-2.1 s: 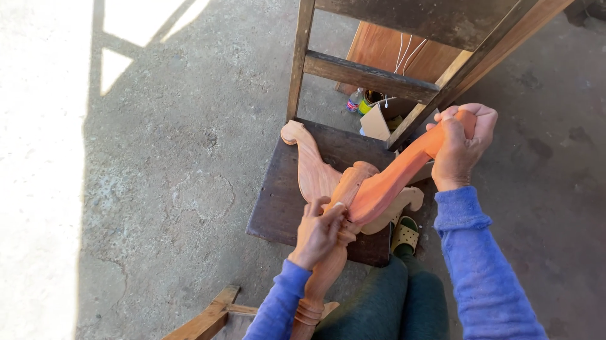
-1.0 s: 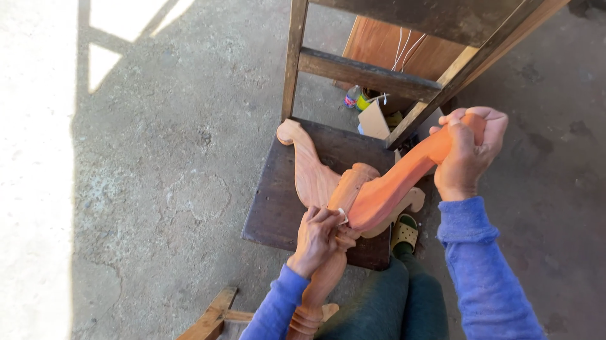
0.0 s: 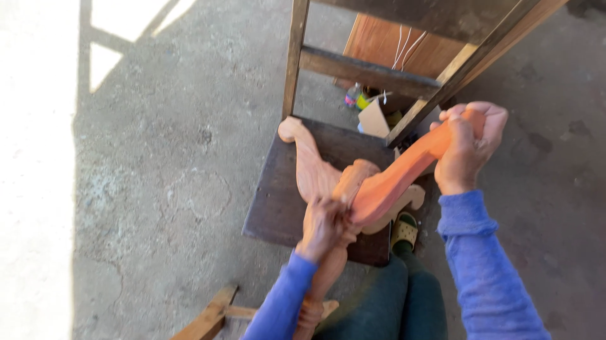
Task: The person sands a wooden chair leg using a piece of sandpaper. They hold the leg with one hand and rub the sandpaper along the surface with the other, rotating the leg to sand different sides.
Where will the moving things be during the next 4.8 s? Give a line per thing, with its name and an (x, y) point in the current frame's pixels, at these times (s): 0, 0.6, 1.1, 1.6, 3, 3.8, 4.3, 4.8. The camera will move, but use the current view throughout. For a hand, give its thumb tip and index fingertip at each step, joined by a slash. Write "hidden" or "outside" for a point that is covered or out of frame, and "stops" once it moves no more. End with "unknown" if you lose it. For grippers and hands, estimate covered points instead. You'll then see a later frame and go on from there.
piece of sandpaper: (347, 209) (355, 175) (363, 172) (359, 190) hidden (347, 172) (343, 193) (337, 218)
left hand: (341, 210)/(347, 207) (351, 186)/(354, 184) (358, 179)/(361, 174) (351, 205)/(357, 199) (337, 194)/(339, 190) (342, 180)/(346, 177) (339, 199)/(346, 196) (335, 231)/(341, 221)
right hand: (456, 118)/(472, 111) (435, 135)/(474, 113) (414, 147)/(424, 138) (413, 148)/(423, 140) (411, 146)/(422, 139) (412, 148)/(420, 141) (412, 148)/(423, 141) (413, 151)/(424, 143)

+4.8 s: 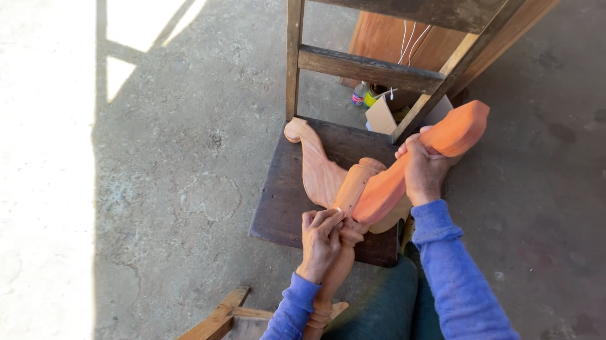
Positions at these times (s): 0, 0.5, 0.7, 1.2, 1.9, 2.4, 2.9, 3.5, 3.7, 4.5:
carved wooden pedestal with three curved legs: (358, 198) (360, 195) (365, 199) (365, 198) (365, 188) (371, 194) (373, 196) (394, 189) (379, 190) (372, 197)
piece of sandpaper: (339, 211) (342, 211) (361, 164) (357, 169) (352, 187) (361, 174) (369, 163) (390, 184) (377, 199) (369, 212)
left hand: (337, 224)/(343, 213) (343, 214)/(346, 210) (357, 175)/(359, 175) (353, 183)/(356, 182) (348, 199)/(354, 194) (362, 182)/(365, 178) (371, 170)/(377, 164) (385, 194)/(391, 188) (381, 211)/(384, 195) (367, 221)/(374, 211)
right hand: (413, 139)/(423, 131) (413, 139)/(423, 131) (413, 139)/(423, 131) (412, 140)/(421, 132) (412, 133)/(424, 126) (414, 134)/(425, 126) (414, 132)/(423, 125) (479, 89)/(470, 90) (484, 94)/(464, 104) (482, 97)/(472, 101)

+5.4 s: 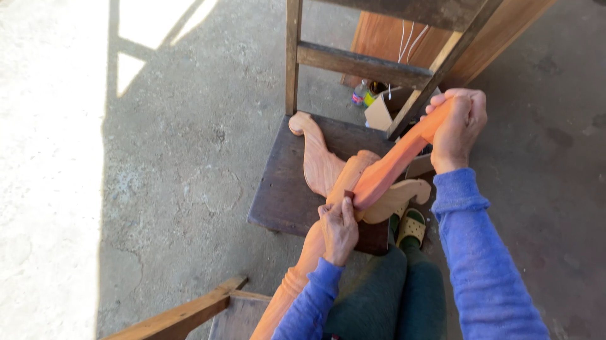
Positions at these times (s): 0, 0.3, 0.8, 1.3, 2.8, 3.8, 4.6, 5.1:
carved wooden pedestal with three curved legs: (356, 186) (355, 189) (351, 180) (343, 185) (353, 178) (348, 172) (355, 177) (356, 180)
piece of sandpaper: (348, 195) (349, 201) (381, 185) (406, 164) (429, 155) (412, 148) (424, 157) (412, 178)
left hand: (350, 205)/(354, 205) (353, 208)/(356, 204) (378, 190)/(378, 173) (399, 182)/(401, 156) (414, 169)/(422, 141) (400, 162)/(413, 138) (402, 178)/(419, 149) (395, 196)/(413, 162)

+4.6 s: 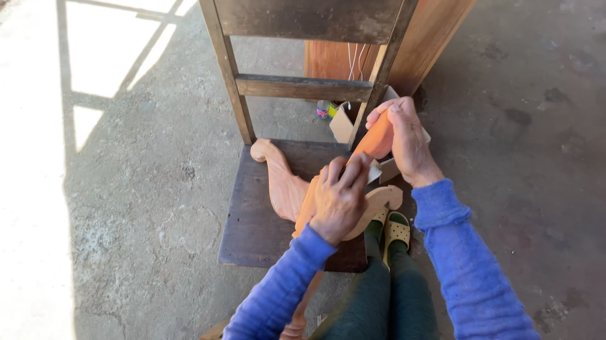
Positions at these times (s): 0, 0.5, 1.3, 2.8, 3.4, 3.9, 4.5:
carved wooden pedestal with three curved legs: (309, 206) (310, 208) (314, 205) (332, 198) (320, 208) (313, 203) (344, 212)
piece of sandpaper: (373, 172) (366, 194) (375, 187) (353, 224) (379, 168) (404, 170) hidden
left hand: (357, 197)/(365, 165) (355, 215)/(363, 179) (363, 202)/(369, 177) (341, 228)/(355, 204) (368, 194)/(377, 164) (395, 181)/(409, 152) (430, 123)/(423, 123)
right hand: (396, 107)/(382, 116) (397, 105)/(383, 114) (399, 102)/(385, 113) (397, 101)/(381, 115) (423, 98)/(389, 109) (417, 110)/(379, 121) (376, 126)/(380, 121)

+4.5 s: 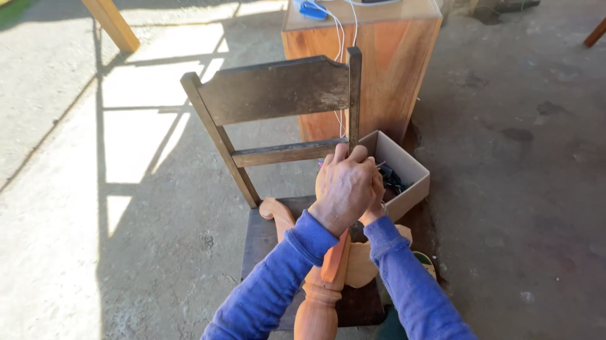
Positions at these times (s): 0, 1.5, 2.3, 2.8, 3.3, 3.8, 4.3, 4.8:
carved wooden pedestal with three curved legs: (331, 261) (329, 272) (315, 254) (306, 241) (309, 254) (306, 255) (306, 255) (302, 268)
piece of sandpaper: hidden hidden (363, 194) (366, 184) (358, 237) (357, 223) (341, 234) (329, 256)
left hand: (373, 175)/(369, 176) (377, 180)/(370, 186) (358, 199)/(360, 178) (359, 203)/(361, 178) (349, 250)/(355, 222) (347, 251)/(350, 221) (345, 249)/(344, 233) (332, 267)/(329, 254)
right hand: (345, 179)/(350, 173) (344, 182)/(350, 172) (378, 164)/(359, 179) (378, 164)/(357, 175) (383, 160)/(355, 177) (378, 159)/(352, 177) (367, 193)/(344, 190) (352, 221)/(339, 220)

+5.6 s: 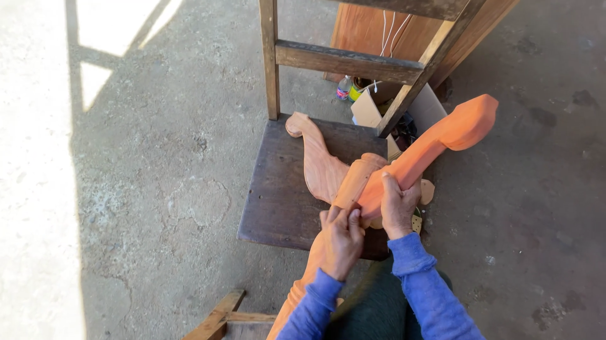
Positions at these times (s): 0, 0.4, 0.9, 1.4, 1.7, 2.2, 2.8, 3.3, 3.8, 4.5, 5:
carved wooden pedestal with three curved legs: (360, 194) (369, 192) (367, 194) (376, 190) (376, 190) (401, 189) (403, 188) (407, 192) (410, 191) (408, 193) (403, 196)
piece of sandpaper: (354, 209) (362, 192) (363, 178) (433, 215) (463, 214) (468, 152) (472, 142) hidden hidden hidden hidden
left hand: (358, 212)/(359, 210) (356, 197)/(364, 187) (360, 178)/(362, 176) (430, 207)/(434, 201) (421, 152)/(425, 143) (451, 104)/(463, 114) (448, 110)/(458, 119) (452, 114)/(462, 124) (458, 111)/(464, 126) (450, 114)/(453, 133) (443, 119)/(447, 133)
right hand: (387, 173)/(397, 164) (388, 177)/(396, 165) (388, 177)/(398, 166) (432, 223)/(432, 186) (494, 192)/(504, 165) (508, 82)/(486, 74) (510, 105)/(523, 77) (526, 98)/(519, 78) (527, 90)/(510, 77) (531, 92)/(514, 75) (501, 104)/(505, 84)

